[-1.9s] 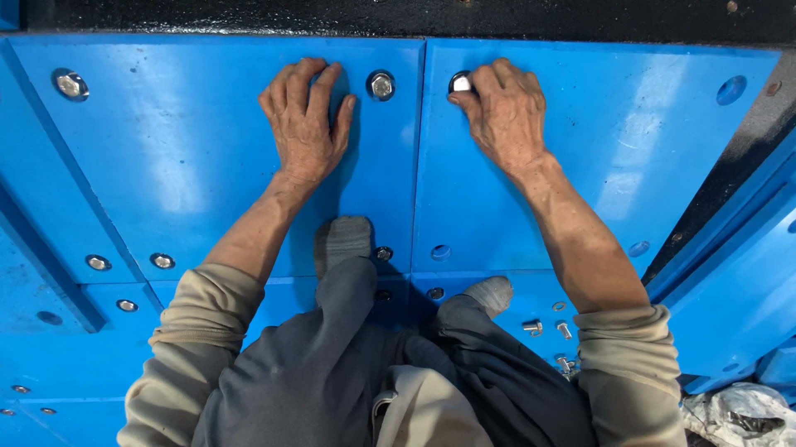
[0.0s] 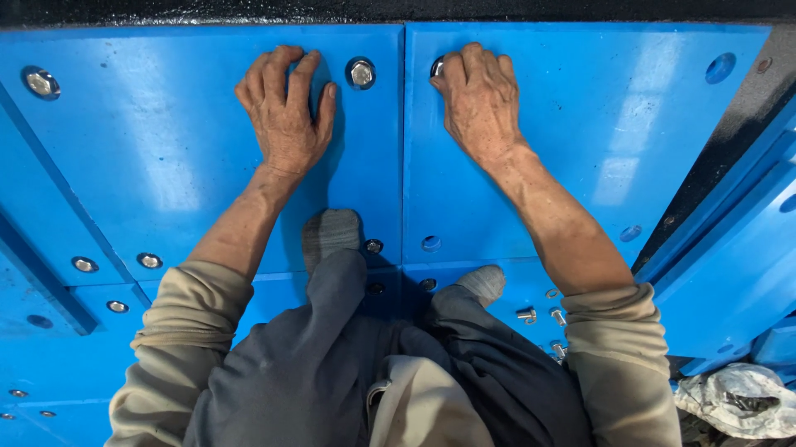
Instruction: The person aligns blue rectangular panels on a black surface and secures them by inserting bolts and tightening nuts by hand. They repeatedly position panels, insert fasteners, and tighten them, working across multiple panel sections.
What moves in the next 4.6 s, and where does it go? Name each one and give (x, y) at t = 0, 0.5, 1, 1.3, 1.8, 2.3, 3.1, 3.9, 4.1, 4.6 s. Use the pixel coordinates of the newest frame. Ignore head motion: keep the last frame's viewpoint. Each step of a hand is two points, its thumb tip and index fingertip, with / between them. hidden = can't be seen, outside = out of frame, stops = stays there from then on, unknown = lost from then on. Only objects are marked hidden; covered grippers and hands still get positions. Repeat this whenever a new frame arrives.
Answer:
left hand: (333, 88)/(318, 56) (416, 36)/(416, 16) (419, 37)/(420, 24) (413, 41)/(424, 23) (402, 44)/(411, 27) (419, 33)/(421, 18) (410, 42)/(406, 39) (392, 21)/(376, 49) (372, 18)/(351, 53) (437, 227)/(449, 206)
right hand: (436, 80)/(448, 69) (448, 77)/(445, 67) (442, 80)/(450, 66) (437, 80)/(456, 63) (451, 82)/(453, 66) (445, 86)/(456, 67) (454, 82)/(463, 71) (449, 83)/(454, 64) (450, 77)/(451, 68) (538, 183)/(542, 190)

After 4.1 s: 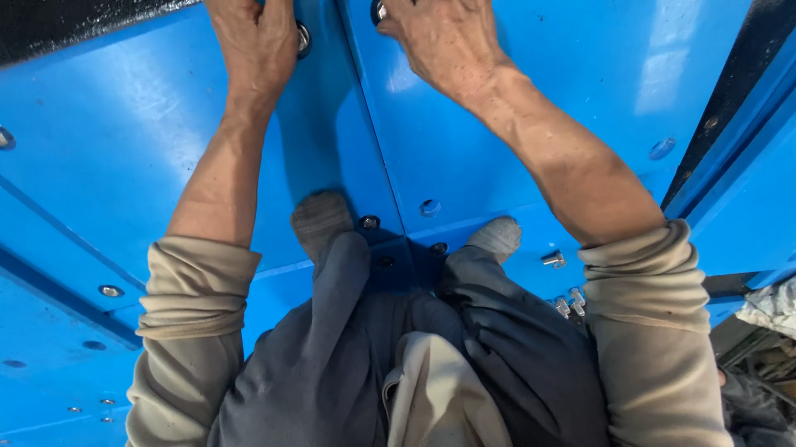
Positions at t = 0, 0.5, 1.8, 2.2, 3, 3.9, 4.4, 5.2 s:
silver hex bolt: (553, 260) (553, 260) (580, 261) (598, 282) (565, 265) (449, 241) (436, 247) (432, 216)
left hand: outside/(273, 20) (424, 193)/(429, 169) (421, 231)/(438, 176) (435, 206)/(438, 174) (477, 246)/(478, 231) (438, 246)/(436, 257) (426, 241)/(428, 247) (430, 217)/(435, 203)
right hand: (392, 19)/(391, 6) (535, 116)/(540, 124) (576, 261)/(590, 258) (593, 271)/(602, 272) (552, 251)/(557, 256) (453, 249)/(449, 234) (436, 263)/(436, 239) (437, 223)/(441, 215)

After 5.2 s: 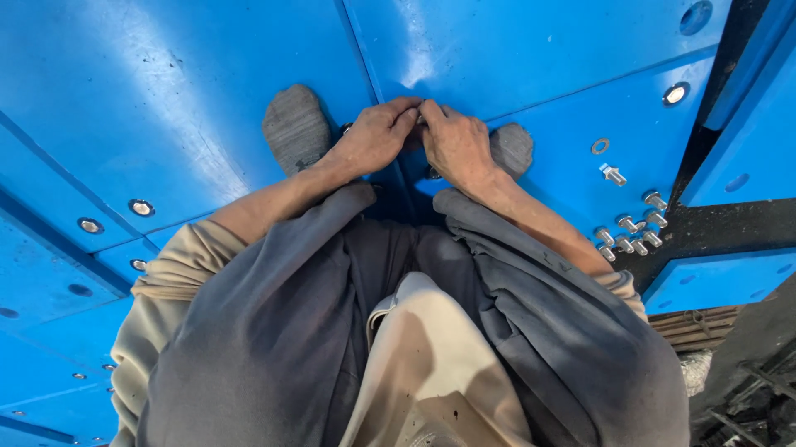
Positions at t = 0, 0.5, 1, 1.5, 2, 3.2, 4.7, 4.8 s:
silver hex bolt: (614, 175) (614, 175) (614, 175) (614, 175) (614, 175) (614, 175) (620, 141) (617, 123)
flat metal washer: (601, 147) (601, 147) (601, 147) (601, 147) (601, 147) (601, 147) (602, 111) (607, 105)
left hand: (415, 110)/(422, 102) (368, 86)/(369, 78) (372, 89)/(371, 78) (377, 90)/(374, 79) (366, 88)/(365, 82) (369, 100)/(367, 85) (626, 106)/(617, 102) (631, 96)/(624, 96)
right hand: (426, 128)/(429, 115) (408, 125)/(412, 110) (415, 128)/(402, 118) (407, 128)/(410, 110) (405, 131)/(418, 116) (430, 120)/(426, 113) (633, 150)/(649, 134) (632, 134)/(648, 126)

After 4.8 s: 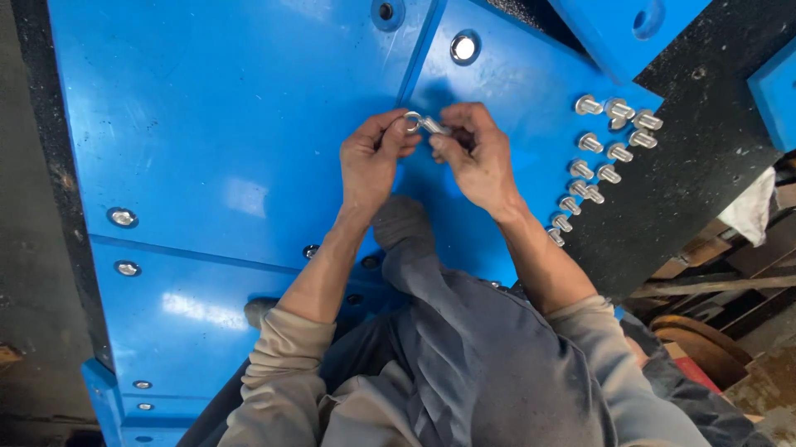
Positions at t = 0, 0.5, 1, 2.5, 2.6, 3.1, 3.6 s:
silver hex bolt: (433, 127) (403, 117) (399, 109) (381, 8) (381, 3) (375, 12) (381, 12)
flat metal washer: (412, 122) (399, 115) (395, 106) (380, 9) (380, 5) (374, 13) (380, 14)
left hand: (400, 122)/(406, 114) (389, 124)/(392, 112) (383, 113)/(387, 97) (148, 113)/(107, 105) stops
right hand: (438, 139)/(444, 118) (407, 125)/(402, 104) (399, 121)/(394, 93) (378, 25)/outside (373, 21)/(384, 1) (375, 26)/(369, 9) (383, 28)/(382, 7)

